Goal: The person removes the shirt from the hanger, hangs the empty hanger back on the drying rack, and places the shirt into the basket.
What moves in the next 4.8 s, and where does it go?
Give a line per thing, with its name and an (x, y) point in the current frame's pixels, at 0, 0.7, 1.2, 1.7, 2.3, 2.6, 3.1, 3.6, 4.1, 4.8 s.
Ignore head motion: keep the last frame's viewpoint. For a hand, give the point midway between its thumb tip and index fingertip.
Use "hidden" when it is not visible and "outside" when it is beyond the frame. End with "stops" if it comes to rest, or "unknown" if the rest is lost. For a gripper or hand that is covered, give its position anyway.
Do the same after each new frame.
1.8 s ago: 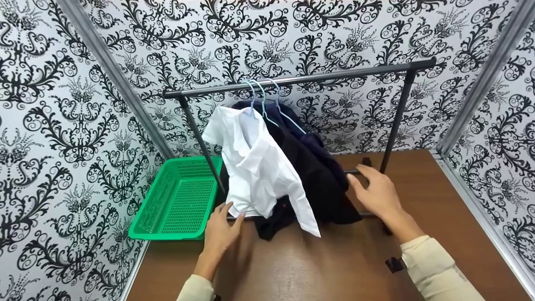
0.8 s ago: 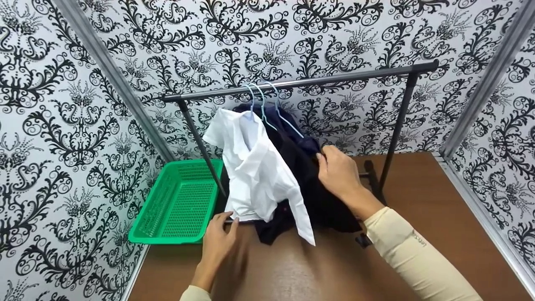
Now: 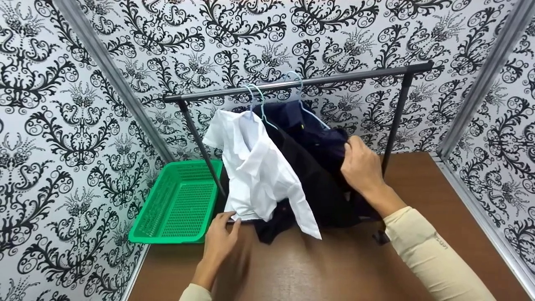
navy blue shirt: (326, 150) (332, 152) (335, 153) (338, 153) (342, 162) (342, 165) (343, 170) (348, 168) (339, 171) (334, 182)
light blue hanger: (306, 112) (315, 112) (319, 113) (324, 110) (326, 123) (322, 131) (322, 134) (329, 129) (329, 134) (315, 144)
black shirt on green hanger: (313, 184) (313, 184) (313, 184) (313, 184) (313, 184) (313, 184) (313, 184) (313, 184) (273, 168) (265, 163)
white shirt on hanger: (255, 169) (255, 169) (255, 169) (255, 169) (255, 169) (255, 169) (255, 169) (255, 169) (244, 164) (240, 158)
left hand: (239, 219) (247, 213) (253, 215) (254, 215) (255, 216) (260, 212) (319, 182) (340, 162) (292, 153) (311, 141)
right hand: (348, 148) (359, 149) (364, 148) (371, 147) (375, 159) (371, 163) (369, 165) (374, 164) (376, 165) (365, 169)

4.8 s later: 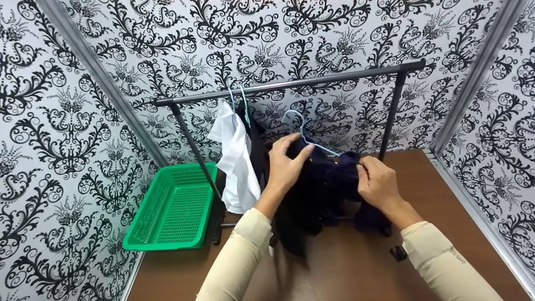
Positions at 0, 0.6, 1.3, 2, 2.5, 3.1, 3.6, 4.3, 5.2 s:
black shirt on green hanger: (261, 166) (249, 162) stops
left hand: (306, 142) (303, 144) (300, 145) (299, 143) (299, 143) (294, 141) (293, 141) stops
right hand: (362, 168) (360, 171) (347, 166) (342, 168) (351, 169) (360, 167) (365, 166) (377, 159) (383, 154)

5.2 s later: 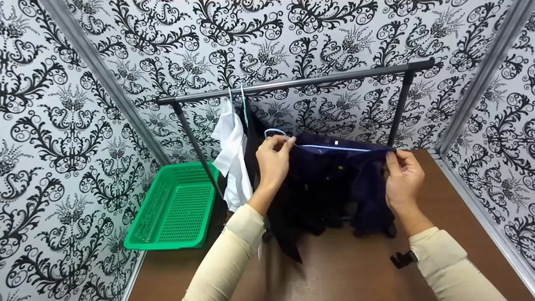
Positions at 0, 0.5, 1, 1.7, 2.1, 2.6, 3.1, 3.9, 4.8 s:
navy blue shirt: (341, 181) (340, 180) (339, 180) (337, 185) (336, 191) (332, 195) (331, 195) (330, 197) (335, 197)
light blue hanger: (306, 146) (309, 146) (308, 149) (309, 152) (312, 156) (313, 158) (317, 160) (320, 160) (325, 161)
left hand: (293, 142) (294, 142) (297, 146) (296, 146) (294, 142) (296, 144) (305, 144) (316, 145) (322, 149)
right hand: (389, 154) (392, 156) (386, 160) (378, 162) (375, 173) (381, 168) (343, 164) (331, 160) (338, 158)

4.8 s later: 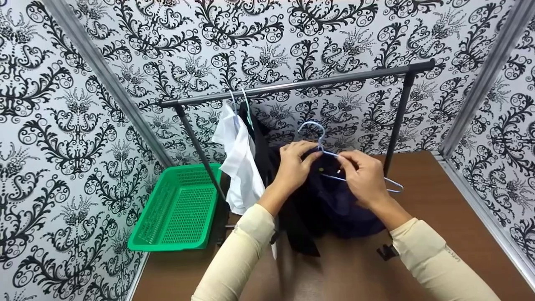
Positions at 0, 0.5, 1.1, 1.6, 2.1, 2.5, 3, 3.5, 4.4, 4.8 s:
navy blue shirt: (336, 199) (338, 200) (332, 199) (330, 199) (328, 200) stops
light blue hanger: (326, 162) (329, 165) (344, 163) (354, 162) (365, 164) (376, 159) (372, 153) (351, 142) (320, 124) (321, 125)
left hand: (323, 151) (325, 153) (312, 153) (306, 152) (300, 152) (290, 151) (288, 151) (289, 151) (292, 151) (294, 153)
right hand: (339, 159) (345, 161) (362, 156) (375, 155) (386, 157) (402, 156) (397, 155) (374, 142) (341, 122) (338, 124)

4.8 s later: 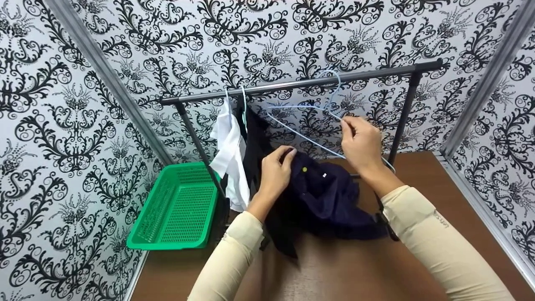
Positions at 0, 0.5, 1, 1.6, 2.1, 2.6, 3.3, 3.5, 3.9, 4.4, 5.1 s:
navy blue shirt: (328, 199) (327, 200) (329, 203) (329, 205) (333, 211) (333, 215) (333, 217) (332, 216) (332, 215) (327, 213) (313, 216)
left hand: (297, 152) (298, 157) (301, 165) (300, 177) (327, 197) (323, 214) (321, 217) (320, 216) (318, 216) (312, 210) (294, 212)
right hand: (342, 123) (338, 129) (335, 128) (334, 129) (335, 129) (336, 129) (336, 130) (335, 130) (335, 129) (338, 130) (352, 136)

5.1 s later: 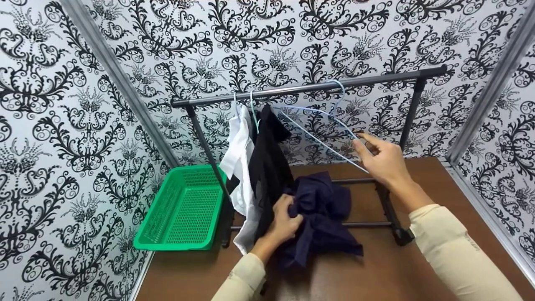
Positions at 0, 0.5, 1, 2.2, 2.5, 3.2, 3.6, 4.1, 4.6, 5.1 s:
navy blue shirt: (318, 219) (306, 222) (293, 227) (248, 235) (236, 233) (200, 223) (157, 212) (162, 204) (168, 211) (158, 220)
left hand: (299, 214) (285, 214) (269, 218) (214, 226) (197, 223) (152, 216) (117, 214) (137, 206) (162, 207) (191, 217)
right hand: (358, 141) (380, 141) (404, 151) (397, 174) (397, 175) (398, 181) (397, 184) (396, 185) (399, 187) (400, 190)

